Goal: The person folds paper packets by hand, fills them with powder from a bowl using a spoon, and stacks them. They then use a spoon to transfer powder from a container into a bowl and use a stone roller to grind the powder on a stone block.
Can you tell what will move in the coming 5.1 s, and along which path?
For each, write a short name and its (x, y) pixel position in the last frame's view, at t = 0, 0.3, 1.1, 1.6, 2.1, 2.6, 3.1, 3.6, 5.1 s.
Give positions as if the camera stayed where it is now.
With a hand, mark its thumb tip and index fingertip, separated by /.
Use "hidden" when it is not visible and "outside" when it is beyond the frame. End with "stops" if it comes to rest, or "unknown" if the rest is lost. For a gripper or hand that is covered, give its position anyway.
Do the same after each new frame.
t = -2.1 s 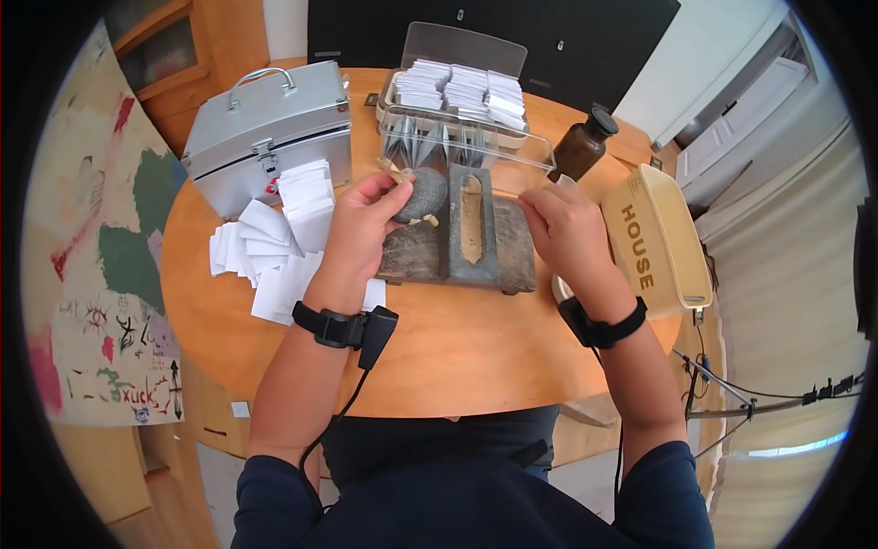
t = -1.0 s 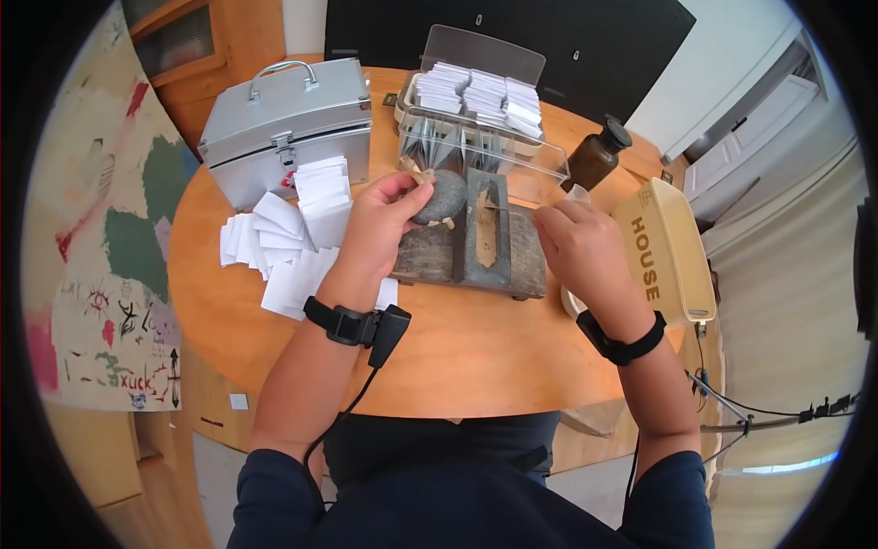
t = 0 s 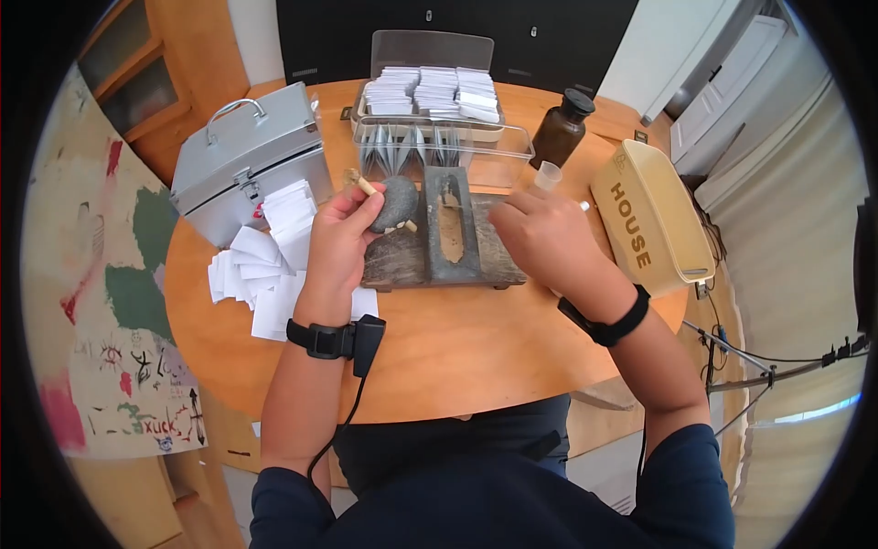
thin metal spoon: (476, 211) (477, 207) (497, 235) (487, 226) (492, 235) (489, 219) (479, 214) (483, 209) (480, 205)
right hand: (509, 223)/(511, 223) (503, 217)/(507, 216) (526, 223)/(514, 218) (519, 215)/(506, 210) (522, 217)/(511, 215) (516, 209)/(505, 205) (514, 201)/(503, 200) (511, 196)/(501, 194) (501, 187)/(490, 192)

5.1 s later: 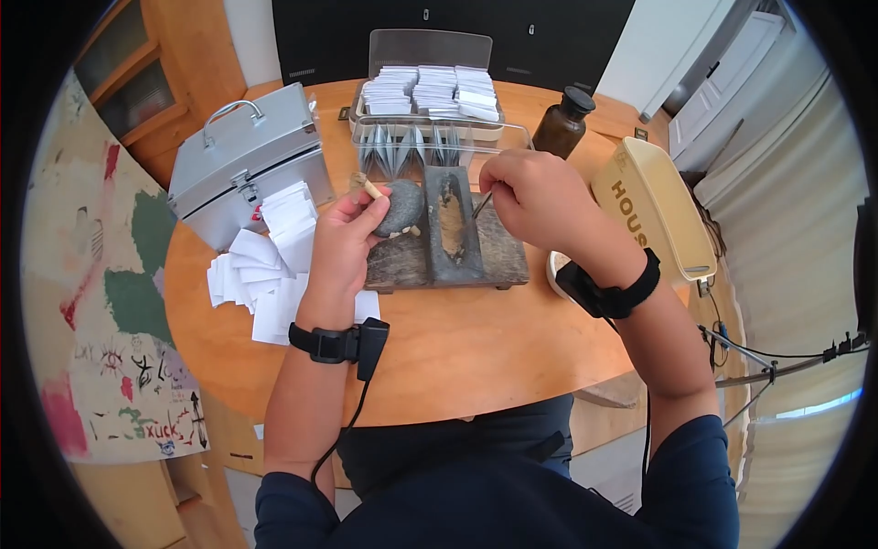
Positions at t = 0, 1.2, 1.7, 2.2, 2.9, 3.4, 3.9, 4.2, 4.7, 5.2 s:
thin metal spoon: (481, 205) (474, 208) (561, 217) (582, 286) (578, 286) (578, 286) hidden hidden hidden hidden
small wooden-handled brush: hidden hidden (619, 284) (619, 284) (620, 285) (580, 231) (463, 192) (461, 192) (462, 206) (466, 191)
right hand: (503, 187)/(492, 192) (505, 173)/(495, 177) (599, 215)/(596, 208) (600, 304)/(599, 294) (623, 305)/(627, 307) (608, 244)/(614, 239) (486, 192)/(485, 188) (485, 199)/(484, 195) (480, 206)/(476, 200) (483, 195)/(483, 191)

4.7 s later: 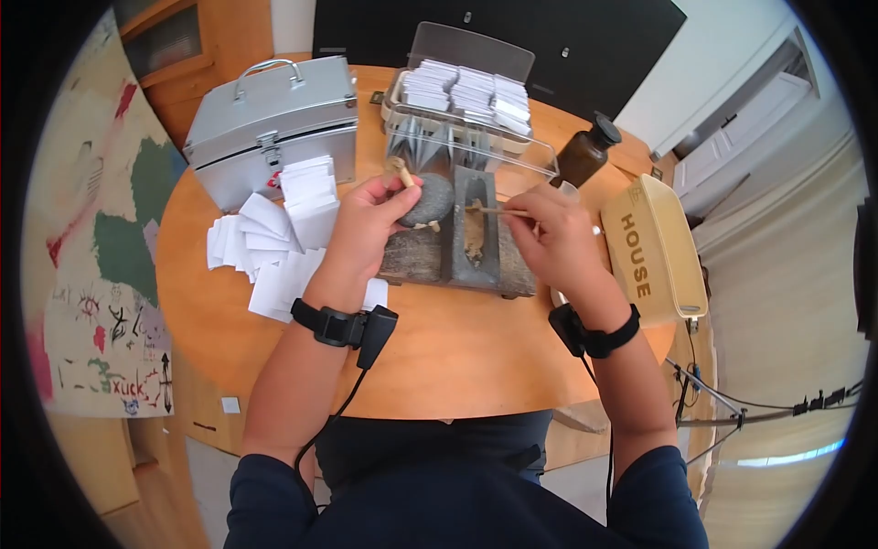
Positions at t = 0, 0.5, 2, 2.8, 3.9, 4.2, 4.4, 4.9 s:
small wooden-handled brush: (505, 211) (510, 197) (511, 215) (509, 179) (517, 193) (513, 215) (515, 210) (520, 207)
right hand: (512, 214)/(510, 208) (516, 205)/(517, 201) (508, 206)/(513, 208) (509, 170)/(509, 175) (515, 192)/(518, 192) (513, 208)/(515, 206) (513, 205)/(514, 203) (518, 201)/(517, 200)

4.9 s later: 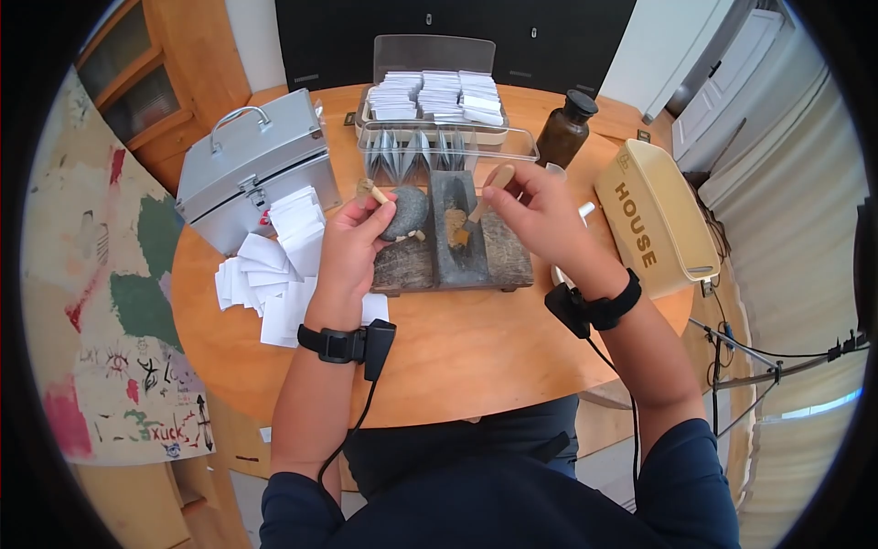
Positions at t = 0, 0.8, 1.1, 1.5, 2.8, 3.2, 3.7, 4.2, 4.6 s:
stone roller with wooden axle: (405, 211) (461, 181) (456, 186) (455, 189) (456, 196) (453, 197) (461, 194) (479, 207) (474, 226)
small wooden-handled brush: (483, 203) (504, 206) (514, 201) (515, 219) (517, 228) (646, 248) (617, 295) stops
left hand: (384, 205)/(392, 196) (454, 180)/(451, 165) (450, 183)/(448, 167) (450, 184)/(448, 169) (452, 191)/(450, 177) (449, 192)/(448, 179) (455, 191)/(454, 175) (485, 216)/(489, 198) (477, 233)/(484, 199)
right hand: (487, 195)/(488, 195) (519, 213)/(519, 203) (522, 212)/(522, 203) (527, 221)/(525, 215) (532, 231)/(532, 222) (651, 257)/(651, 245) (627, 316)/(620, 304) (561, 240)/(558, 220) (489, 230)/(485, 225)

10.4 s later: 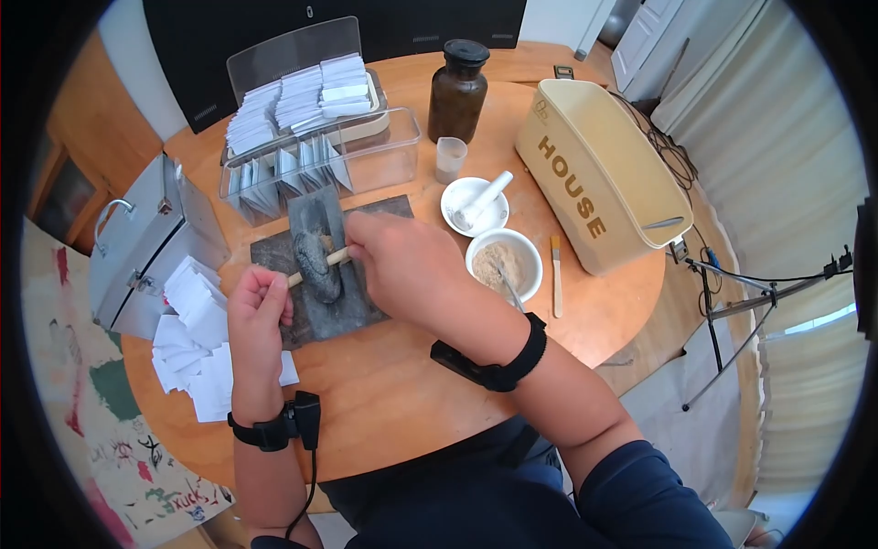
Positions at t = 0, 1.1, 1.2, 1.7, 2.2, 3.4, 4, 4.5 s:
stone roller with wooden axle: (317, 268) (314, 268) (314, 266) (305, 262) (302, 263) (323, 264) (309, 235) (313, 238)
left hand: (279, 274)/(281, 286) (270, 272)/(274, 286) (270, 271)/(273, 287) (265, 270)/(269, 284) (262, 268)/(264, 281) (285, 274)/(287, 286) (277, 243)/(278, 256) (280, 245)/(285, 258)
right hand: (360, 248)/(363, 247) (369, 253)/(362, 245) (368, 254)/(360, 244) (356, 262)/(349, 245) (348, 252)/(343, 244) (363, 248)/(369, 246) (351, 221)/(358, 220) (354, 223)/(361, 224)

